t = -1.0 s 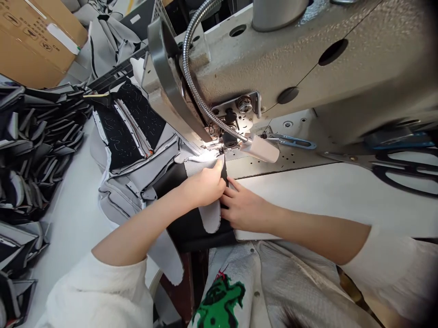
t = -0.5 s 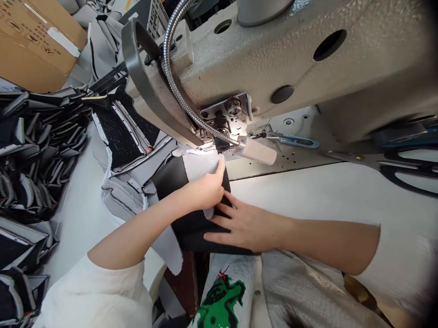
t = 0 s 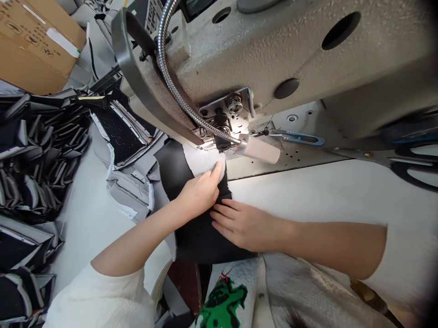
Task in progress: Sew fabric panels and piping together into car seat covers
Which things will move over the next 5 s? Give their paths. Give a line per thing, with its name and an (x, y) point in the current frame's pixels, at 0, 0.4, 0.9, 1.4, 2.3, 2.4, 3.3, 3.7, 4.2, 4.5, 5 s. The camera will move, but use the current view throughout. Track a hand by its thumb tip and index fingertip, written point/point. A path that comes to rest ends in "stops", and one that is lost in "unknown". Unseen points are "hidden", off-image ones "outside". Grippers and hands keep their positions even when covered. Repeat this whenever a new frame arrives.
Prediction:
black and grey car seat cover: (154, 173) (156, 167) (155, 169) (155, 163) (132, 170) (133, 170) (136, 170) (156, 169) (161, 173) stops
left hand: (213, 184)/(218, 162) (216, 168)/(222, 158) (233, 183)/(237, 185) unknown
right hand: (228, 235)/(213, 225) (228, 201)/(218, 195) (229, 188)/(220, 181) (227, 181)/(220, 167) (227, 158)/(223, 160) (226, 158)/(222, 160) (226, 160)/(223, 161) (218, 171)/(223, 172) (231, 178)/(220, 171) (235, 186)/(217, 173) (224, 181)/(211, 168)

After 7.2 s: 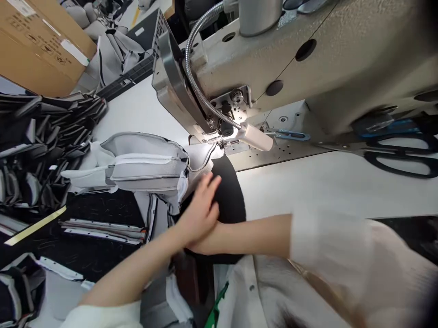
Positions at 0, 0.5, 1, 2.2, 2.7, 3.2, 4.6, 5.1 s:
black and grey car seat cover: (140, 210) (142, 199) (143, 195) (141, 199) (145, 196) (144, 200) (148, 208) (149, 211)
right hand: (199, 192)/(194, 193) (225, 178)/(210, 179) (230, 199)/(213, 198) (206, 205)/(193, 205) unknown

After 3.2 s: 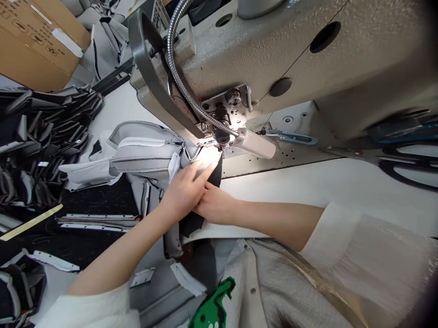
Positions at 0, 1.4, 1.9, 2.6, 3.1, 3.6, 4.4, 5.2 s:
black and grey car seat cover: (133, 210) (138, 218) (139, 222) (141, 215) (141, 209) (142, 206) (144, 203) (149, 209)
left hand: (197, 182)/(208, 168) (213, 208)/(222, 196) (201, 202)/(216, 177) (203, 182)/(217, 168) (217, 164)/(219, 159) (222, 174)/(218, 159) (194, 185)/(212, 165) (205, 183)/(218, 161)
right hand: (196, 207)/(191, 207) (168, 180)/(174, 181) (220, 228)/(210, 223) (214, 223)/(206, 212) (218, 218)/(213, 207) unknown

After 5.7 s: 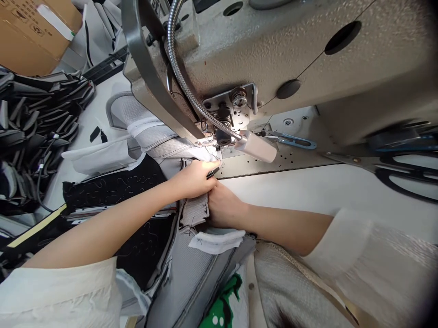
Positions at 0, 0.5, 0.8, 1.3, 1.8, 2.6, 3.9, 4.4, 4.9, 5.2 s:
black and grey car seat cover: (144, 210) (146, 204) (142, 199) (139, 198) (139, 197) (125, 189) (128, 211) (126, 206) (124, 200) (145, 193)
left hand: (209, 178)/(220, 165) (208, 169)/(219, 156) (209, 169)/(220, 157) (206, 171)/(215, 156) (201, 170)/(210, 155) (150, 176)/(147, 161) (130, 214)/(125, 226) unknown
right hand: (204, 209)/(203, 207) (203, 203)/(200, 193) (204, 203)/(203, 195) (205, 199)/(212, 203) (204, 200)/(210, 202) (151, 178)/(161, 156) (175, 154)/(170, 145) unknown

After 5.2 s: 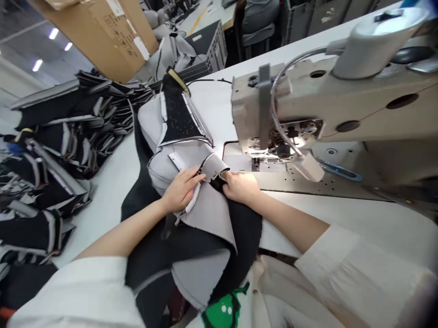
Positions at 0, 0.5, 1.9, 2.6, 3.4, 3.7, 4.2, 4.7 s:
black and grey car seat cover: (188, 187) (172, 195) (173, 163) (161, 186) (161, 190) (168, 186) (174, 165) (181, 162)
left hand: (191, 188)/(204, 176) (196, 215)/(189, 186) unknown
right hand: (226, 185)/(225, 179) (216, 196)/(207, 178) (194, 181)/(188, 170) (177, 189)/(169, 179) (178, 171)/(180, 173) (192, 166)/(195, 157) (200, 175)/(195, 174) (204, 203)/(194, 191)

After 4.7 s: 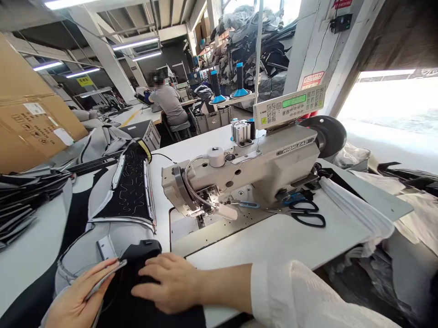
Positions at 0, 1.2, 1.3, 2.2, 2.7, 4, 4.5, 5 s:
black and grey car seat cover: (113, 251) (124, 255) (124, 255) (140, 254) (140, 255) (151, 246) stops
left hand: (105, 288)/(118, 264) (174, 253)/(183, 244) (173, 255)/(183, 246) (185, 243)/(192, 241) (188, 242)/(192, 236) (195, 231)/(197, 228) (196, 228)/(197, 232) (197, 226)/(196, 229)
right hand: (150, 293)/(134, 283) (194, 291)/(181, 284) (185, 274)/(177, 273) (191, 230)/(192, 230) (193, 228)/(194, 230) (210, 245)/(201, 247) (212, 242)/(202, 243) (211, 240)/(201, 241)

